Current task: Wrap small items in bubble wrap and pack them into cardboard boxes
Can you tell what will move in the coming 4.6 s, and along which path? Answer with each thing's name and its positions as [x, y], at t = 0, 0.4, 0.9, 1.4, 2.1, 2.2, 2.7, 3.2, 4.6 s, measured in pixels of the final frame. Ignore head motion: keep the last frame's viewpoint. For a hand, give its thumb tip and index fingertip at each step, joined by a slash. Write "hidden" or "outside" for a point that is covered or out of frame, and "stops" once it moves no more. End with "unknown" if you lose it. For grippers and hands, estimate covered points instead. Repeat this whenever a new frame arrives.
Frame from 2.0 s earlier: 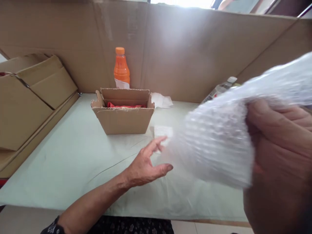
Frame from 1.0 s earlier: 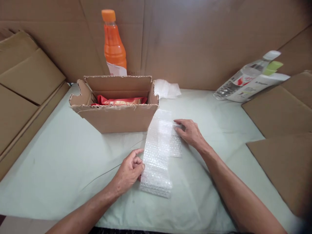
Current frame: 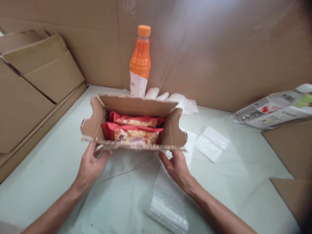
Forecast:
cardboard box with red snack packets: [134, 128] [135, 114] [135, 114] [135, 114] [135, 114] [135, 114] [135, 114] [135, 114] [121, 193]
wide bubble wrap strip: [170, 192] [170, 192] [187, 193] [190, 177] [183, 187] [182, 194] [177, 212] [170, 203] hidden
left hand: [109, 151]/[105, 144] [118, 166]/[122, 149] [155, 205]/[164, 211] [160, 170]/[163, 156] [160, 187]/[163, 173] [157, 200]/[164, 188] [156, 209]/[166, 196] [149, 196]/[146, 168] [97, 210]/[110, 217]
right hand: [157, 151]/[156, 139] [187, 147]/[183, 138] [190, 176]/[184, 166] [178, 199]/[174, 189] [177, 201]/[171, 193] [178, 205]/[171, 197] [175, 211]/[168, 200] [169, 200]/[163, 189] [158, 174]/[157, 162]

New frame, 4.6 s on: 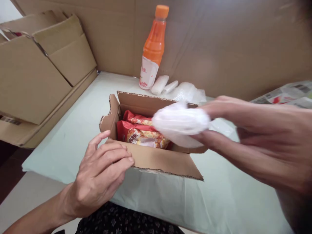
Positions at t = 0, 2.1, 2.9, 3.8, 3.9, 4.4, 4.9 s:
cardboard box with red snack packets: [149, 138] [89, 66] [89, 68] stops
cardboard box with purple tissue packs: hidden hidden hidden [210, 181] [178, 157] [173, 136] [160, 121]
left hand: [122, 162]/[134, 164] [104, 98]/[93, 88] [109, 109]/[106, 105] [139, 165]/[135, 143] [137, 166]/[132, 144] [138, 146]/[132, 139] [134, 136]/[129, 134]

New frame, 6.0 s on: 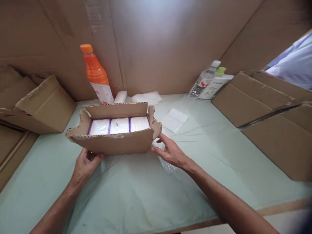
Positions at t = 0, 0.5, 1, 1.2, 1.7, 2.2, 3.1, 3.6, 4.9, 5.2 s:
cardboard box with purple tissue packs: [117, 131] [102, 105] [101, 104] [101, 104] [101, 104] [101, 104] [101, 104] [101, 104] [99, 127] [96, 139]
long bubble wrap strip: [166, 159] [166, 159] [151, 135] [142, 148] [141, 163] [137, 171] [130, 179] [131, 171] [144, 164] [148, 175]
left hand: [102, 152]/[96, 147] [95, 123]/[90, 116] [108, 176]/[111, 164] [131, 190]/[138, 170] [132, 177]/[133, 163] [132, 187]/[137, 172] [128, 192]/[132, 177] [125, 173]/[124, 157] [77, 140]/[82, 142] [66, 169]/[67, 171]
right hand: [153, 146]/[150, 131] [127, 116]/[126, 105] [170, 158]/[159, 155] [157, 173]/[147, 171] [160, 192]/[152, 186] [152, 191]/[146, 182] [145, 186]/[138, 184] [140, 161]/[138, 157] [155, 164]/[157, 165] [165, 170]/[161, 167]

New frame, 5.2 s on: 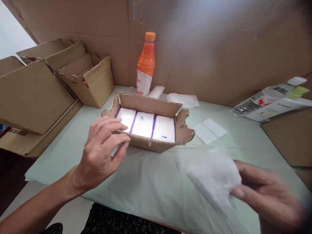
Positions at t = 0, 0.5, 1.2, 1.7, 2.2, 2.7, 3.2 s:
long bubble wrap strip: [214, 179] [148, 172] [172, 190] [178, 192] [164, 174] [171, 173] [172, 169]
left hand: [123, 142]/[129, 145] [162, 201]/[151, 168] [166, 201]/[174, 173] [127, 185]/[126, 187] [139, 180]/[139, 170] [152, 190]/[160, 183] [170, 178]/[175, 170]
right hand: [219, 180]/[212, 175] [153, 186]/[150, 184] [181, 208]/[179, 209] [240, 193]/[237, 190] [193, 186]/[192, 185] [237, 176]/[222, 170] [203, 169]/[205, 167]

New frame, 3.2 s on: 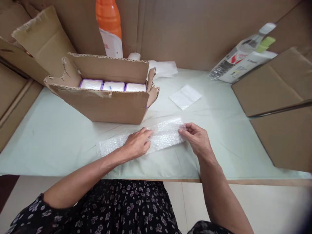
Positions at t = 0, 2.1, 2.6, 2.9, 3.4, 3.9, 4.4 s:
cardboard box with purple tissue packs: [106, 92] [106, 92] [106, 92] [106, 92] [106, 92] [98, 96] outside
long bubble wrap strip: [154, 136] [120, 62] [121, 87] [116, 87] [115, 91] stops
left hand: [149, 142]/[155, 135] [33, 49]/[41, 54] [92, 77]/[85, 75] [86, 74]/[91, 80] [70, 107]/[54, 93] [82, 126]/[74, 117] [34, 136]/outside
right hand: [177, 129]/[180, 127] [135, 64]/[151, 64] [135, 85]/[145, 78] [130, 79]/[135, 85] [140, 114]/[146, 108] [133, 107]/[137, 106] [62, 108]/[60, 88]

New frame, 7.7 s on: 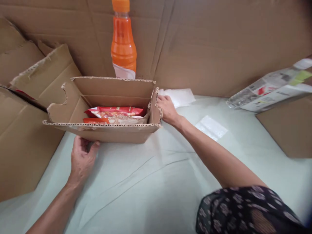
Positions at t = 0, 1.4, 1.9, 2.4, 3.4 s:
cardboard box with red and orange snack packets: [110, 112] [121, 93] stops
small bubble wrap roll: hidden [175, 109] [149, 173] [145, 176] [142, 184]
left hand: [99, 141]/[90, 135] [102, 131]/[87, 120] [140, 185]/[135, 156] [134, 188]/[139, 164] [129, 201]/[129, 176]
right hand: [161, 109]/[154, 109] [184, 115]/[178, 108] [173, 159]/[165, 151] [157, 148]/[154, 137] [162, 164]/[158, 156]

